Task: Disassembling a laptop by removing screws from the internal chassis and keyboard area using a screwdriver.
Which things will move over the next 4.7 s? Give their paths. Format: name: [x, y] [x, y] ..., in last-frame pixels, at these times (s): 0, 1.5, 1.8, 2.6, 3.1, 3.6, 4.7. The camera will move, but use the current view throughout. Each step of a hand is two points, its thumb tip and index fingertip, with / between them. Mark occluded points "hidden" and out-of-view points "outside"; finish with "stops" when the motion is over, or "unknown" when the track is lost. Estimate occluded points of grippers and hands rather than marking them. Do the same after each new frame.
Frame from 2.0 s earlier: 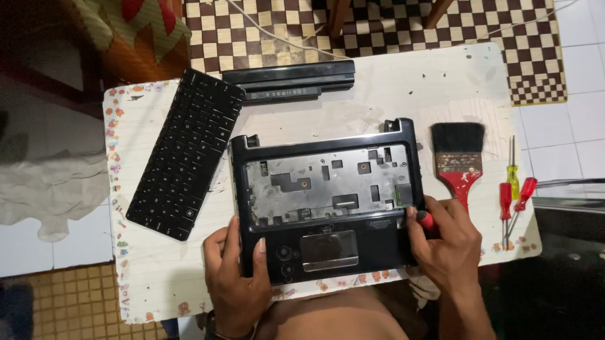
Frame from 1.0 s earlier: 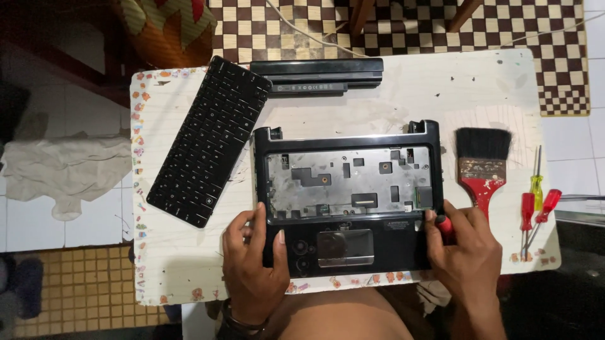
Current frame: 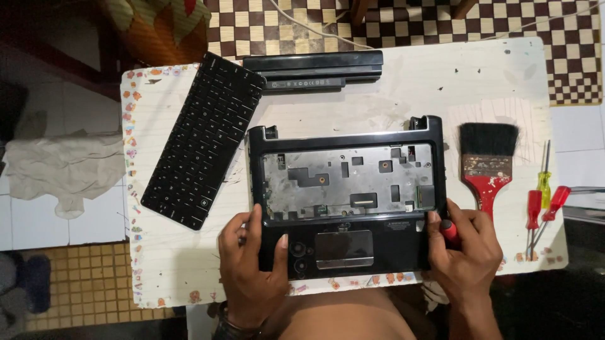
black laptop top cover with touchpad: [346, 200] [347, 199] [348, 201] [350, 203] [352, 203] [361, 208] [357, 230]
red-handled screwdriver with dark cap: [449, 230] [452, 223] [455, 225] [460, 226] [463, 224] [498, 238] [485, 247]
left hand: [283, 238]/[257, 206] [288, 239]/[255, 208] [286, 241]/[249, 209] [287, 243]/[248, 212] [288, 244]/[249, 212] [286, 245]/[250, 212] [274, 249]/[258, 227]
right hand: [435, 215]/[449, 200] [435, 215]/[447, 203] [439, 215]/[449, 204] [442, 216]/[455, 207] [447, 217]/[458, 206] [466, 221]/[476, 208] [457, 234]/[465, 224]

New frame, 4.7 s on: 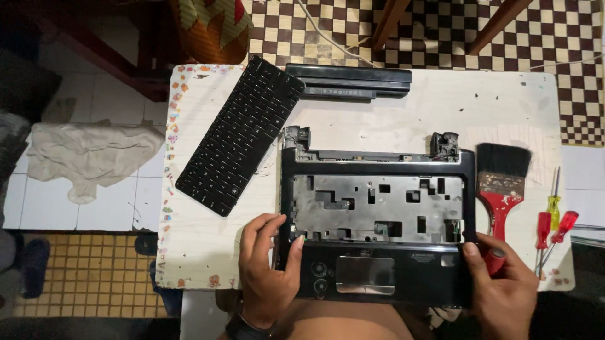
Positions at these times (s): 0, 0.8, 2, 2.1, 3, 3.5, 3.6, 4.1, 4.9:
black laptop top cover with touchpad: [375, 231] [380, 234] [359, 253] [359, 254] [356, 253] [351, 251] [350, 252] stops
red-handled screwdriver with dark cap: [494, 260] [505, 277] [473, 277] [472, 275] [332, 131] [315, 131] [317, 132] [313, 130] [290, 141]
left hand: [298, 239]/[285, 217] [303, 247]/[279, 219] [281, 247]/[265, 219] [284, 239]/[258, 207] [315, 215]/[294, 159] [312, 209]/[288, 156] [311, 208]/[287, 156] [311, 208]/[287, 157] [291, 192]/[271, 157]
right hand: [468, 245]/[476, 237] [480, 254]/[486, 249] [444, 266]/[467, 253] [443, 267]/[455, 256] [317, 133]/[320, 133] [300, 135]/[306, 132] [300, 136]/[306, 133] [295, 135]/[303, 134] [285, 157]/[290, 153]

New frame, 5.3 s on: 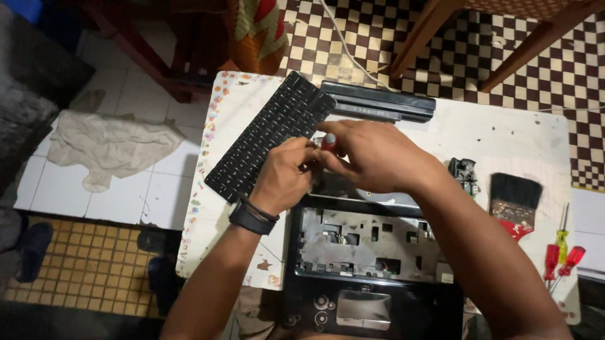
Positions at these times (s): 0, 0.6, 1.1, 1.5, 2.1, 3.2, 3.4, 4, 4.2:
red-handled screwdriver with dark cap: [326, 145] [330, 150] [331, 146] [333, 146] [335, 147] [383, 159] [403, 159] [414, 162] [413, 163]
left hand: [324, 159]/[324, 166] [327, 161]/[326, 161] [326, 158]/[320, 162] [328, 157]/[316, 163] [332, 163]/[331, 153] [374, 175]/[366, 168] [395, 173]/[391, 166] [399, 175]/[396, 169] [401, 176]/[397, 170]
right hand: [321, 158]/[321, 137] [334, 164]/[336, 154] [313, 162]/[325, 126] [322, 155]/[331, 138] [335, 169]/[316, 138] [379, 168]/[372, 151] [400, 168]/[391, 152] [416, 172]/[408, 153] [418, 175]/[410, 151]

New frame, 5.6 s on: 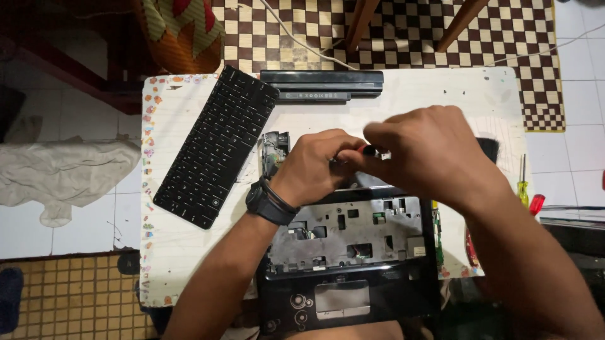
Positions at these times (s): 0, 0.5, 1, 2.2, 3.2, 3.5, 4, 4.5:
red-handled screwdriver with dark cap: [363, 152] [358, 153] [360, 152] [363, 153] [481, 266] [459, 282] [451, 288] [452, 291]
left hand: [360, 165]/[364, 152] [357, 161]/[347, 163] [353, 165]/[366, 151] [348, 167]/[362, 157] [264, 266]/[257, 244] [254, 286]/[252, 274] [262, 283]/[256, 277] [263, 285]/[257, 276]
right hand: [348, 158]/[381, 159] [363, 166]/[349, 150] [356, 159]/[372, 148] [359, 165]/[366, 150] [459, 265]/[456, 270] [435, 282]/[435, 289] [428, 289]/[434, 294] [428, 291]/[434, 294]

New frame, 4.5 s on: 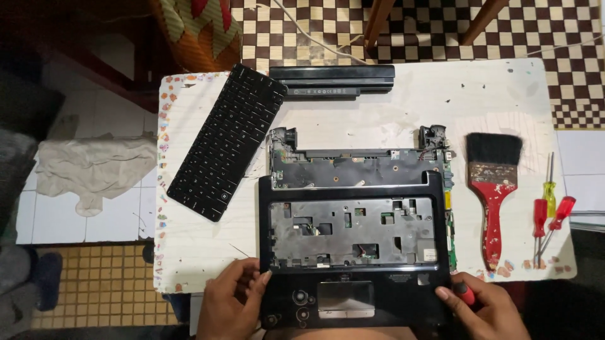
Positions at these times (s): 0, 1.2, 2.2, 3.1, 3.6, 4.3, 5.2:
black laptop top cover with touchpad: [353, 255] [342, 255] [354, 276] [361, 204] [359, 205] stops
red-handled screwdriver with dark cap: [464, 294] [450, 297] [466, 323] [472, 243] [463, 247] [455, 251] [460, 254]
left hand: [267, 276]/[262, 267] [269, 280]/[258, 278] [274, 280]/[264, 285] [281, 225]/[273, 215] [285, 228]/[270, 210] [279, 226]/[266, 214] [280, 230]/[268, 222]
right hand: [438, 292]/[445, 296] [432, 291]/[438, 284] [437, 319]/[437, 287] [449, 239]/[457, 201] [444, 246]/[457, 204] [436, 248]/[452, 207] [439, 249]/[455, 215]

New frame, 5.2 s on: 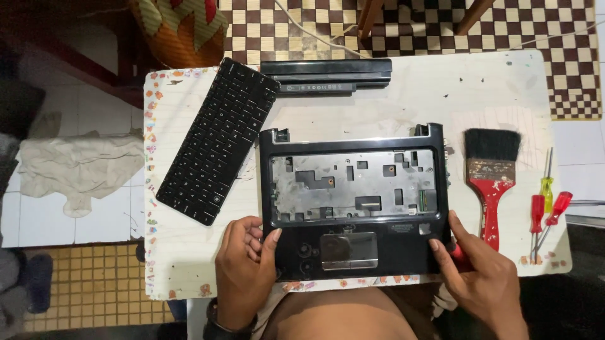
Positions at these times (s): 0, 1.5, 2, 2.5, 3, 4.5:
red-handled screwdriver with dark cap: [458, 252] [457, 242] [456, 241] [457, 240] [458, 243] [451, 242]
left hand: [275, 232]/[262, 224] [302, 225]/[277, 180] [302, 216]/[281, 177] [303, 218]/[280, 176] [298, 217]/[271, 176] [278, 246]/[258, 218]
right hand: [436, 247]/[453, 213] [435, 236]/[451, 201] [434, 235]/[449, 201] [435, 236]/[450, 200] [435, 236]/[450, 200] [432, 238]/[450, 205]

